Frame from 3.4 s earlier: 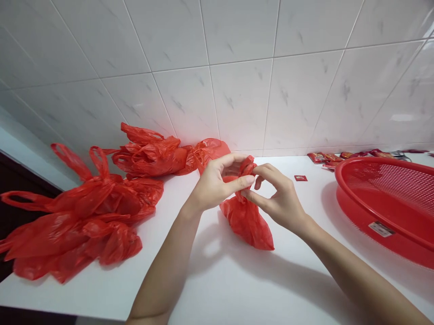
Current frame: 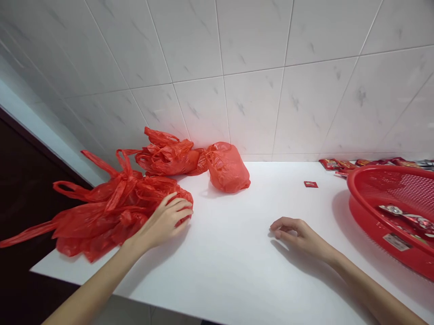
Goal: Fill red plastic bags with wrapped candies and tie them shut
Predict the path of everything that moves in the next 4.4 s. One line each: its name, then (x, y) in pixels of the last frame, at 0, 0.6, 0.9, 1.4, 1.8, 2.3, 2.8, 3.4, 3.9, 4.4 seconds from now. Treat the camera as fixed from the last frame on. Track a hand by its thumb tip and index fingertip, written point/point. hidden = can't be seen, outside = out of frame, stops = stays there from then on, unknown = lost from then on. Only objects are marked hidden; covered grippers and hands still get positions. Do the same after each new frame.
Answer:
red plastic bag holding spare bags: (228, 168) (228, 167) (238, 170) (238, 181) (248, 186) (253, 183) (230, 159) stops
thin red plastic bag: hidden hidden hidden hidden hidden hidden (263, 244) (275, 212) (269, 197) (288, 204)
left hand: (186, 217)/(190, 218) (212, 167)/(218, 166) (249, 196)/(262, 188) (240, 179)/(239, 170) (250, 180)/(252, 178) (245, 161)/(247, 159) (258, 227)/(264, 221) (271, 197)/(271, 194) (244, 174)/(246, 178) (272, 212)/(274, 187)
right hand: (274, 229)/(272, 234) (273, 229)/(272, 234) (277, 223)/(271, 211) (277, 221)/(270, 205) (269, 229)/(260, 209) (271, 227)/(268, 200) (280, 211)/(275, 203) (282, 216)/(282, 199) (306, 199)/(303, 199) (311, 193)/(304, 195)

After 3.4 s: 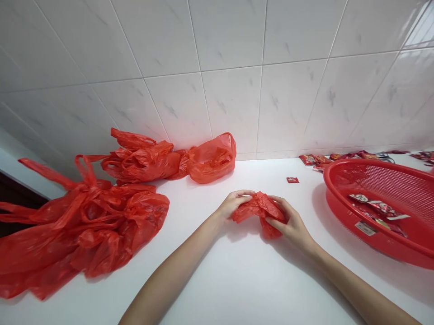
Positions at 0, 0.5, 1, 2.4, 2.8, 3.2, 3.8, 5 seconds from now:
thin red plastic bag: (261, 213) (254, 198) (273, 203) (272, 193) (266, 204) (258, 204) (261, 209) (257, 221)
left hand: (256, 198)/(256, 195) (227, 177)/(230, 180) (257, 214)/(258, 188) (240, 181)/(240, 173) (269, 209)/(267, 205) (228, 207)/(243, 189) (249, 209)/(259, 214) unknown
right hand: (268, 216)/(267, 198) (289, 197)/(287, 197) (293, 191)/(287, 192) (291, 205)/(298, 204) (285, 215)/(281, 211) (282, 209)/(277, 196) (288, 213)/(282, 185) (279, 215)/(266, 214)

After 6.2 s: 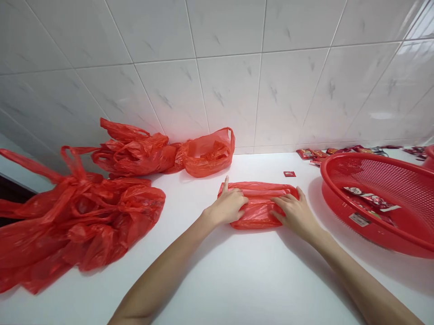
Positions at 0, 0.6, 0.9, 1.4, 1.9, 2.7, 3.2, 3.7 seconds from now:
left hand: (239, 210)/(238, 215) (236, 222)/(234, 216) (242, 207)/(239, 214) (232, 214)/(230, 214) (244, 208)/(241, 215) (242, 209)/(240, 214) (232, 213)/(232, 215) (248, 218)/(248, 208)
right hand: (275, 208)/(272, 207) (278, 223)/(267, 206) (274, 208)/(271, 205) (278, 221)/(275, 207) (277, 220)/(266, 203) (283, 209)/(273, 199) (281, 220)/(281, 213) (281, 221)/(277, 211)

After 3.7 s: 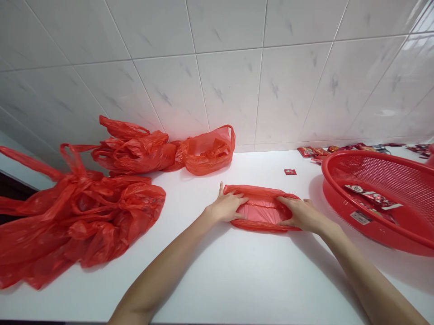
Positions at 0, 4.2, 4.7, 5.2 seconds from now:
thin red plastic bag: (260, 209) (268, 203) stops
handful of wrapped candies: (372, 200) hidden hidden (344, 169)

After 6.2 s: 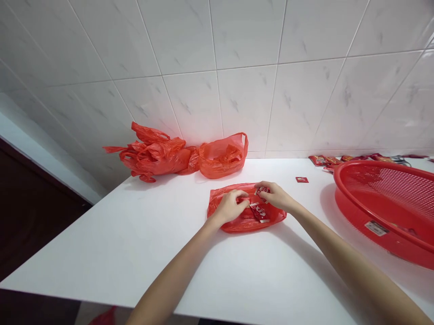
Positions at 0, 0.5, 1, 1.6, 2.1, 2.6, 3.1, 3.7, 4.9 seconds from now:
thin red plastic bag: (247, 209) (260, 202) stops
handful of wrapped candies: (258, 208) (266, 206) (261, 197) (264, 195) stops
left hand: (248, 202)/(251, 197) (252, 208)/(253, 191) (257, 197)/(252, 197) (258, 195)/(256, 204) (256, 194)/(256, 202) (256, 199)/(252, 191) (257, 200)/(253, 189) (258, 200)/(253, 191) (262, 209)/(263, 204)
right hand: (261, 193)/(253, 190) (280, 200)/(269, 181) (265, 196)/(261, 188) (263, 198)/(269, 206) (264, 198)/(269, 206) (268, 201)/(262, 190) (264, 201)/(263, 196) (266, 200)/(263, 198) (266, 199)/(268, 205)

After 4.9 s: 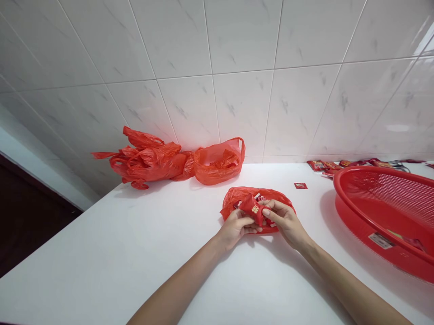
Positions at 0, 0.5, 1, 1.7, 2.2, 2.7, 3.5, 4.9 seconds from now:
thin red plastic bag: (256, 209) (256, 209) (256, 209) (256, 209) (256, 209) (256, 209) (258, 210) (259, 170)
handful of wrapped candies: (260, 204) (260, 204) (260, 204) (260, 204) (260, 204) (262, 209) (258, 211) (264, 189)
red candy packet with gold emblem: (253, 209) (256, 207) (258, 212) (260, 214) (259, 215) hidden hidden hidden
left hand: (260, 221)/(261, 215) (256, 207)/(257, 208) (257, 209)/(256, 212) (258, 212)/(260, 212) (256, 207)/(258, 208) (244, 203)/(244, 201) (250, 218)/(250, 207) (231, 167)/(230, 145)
right hand: (264, 209)/(266, 215) (266, 207)/(272, 214) (261, 211)/(261, 213) (263, 210)/(262, 210) (263, 209)/(266, 212) (264, 205)/(264, 199) (265, 216)/(260, 209) (286, 160)/(284, 160)

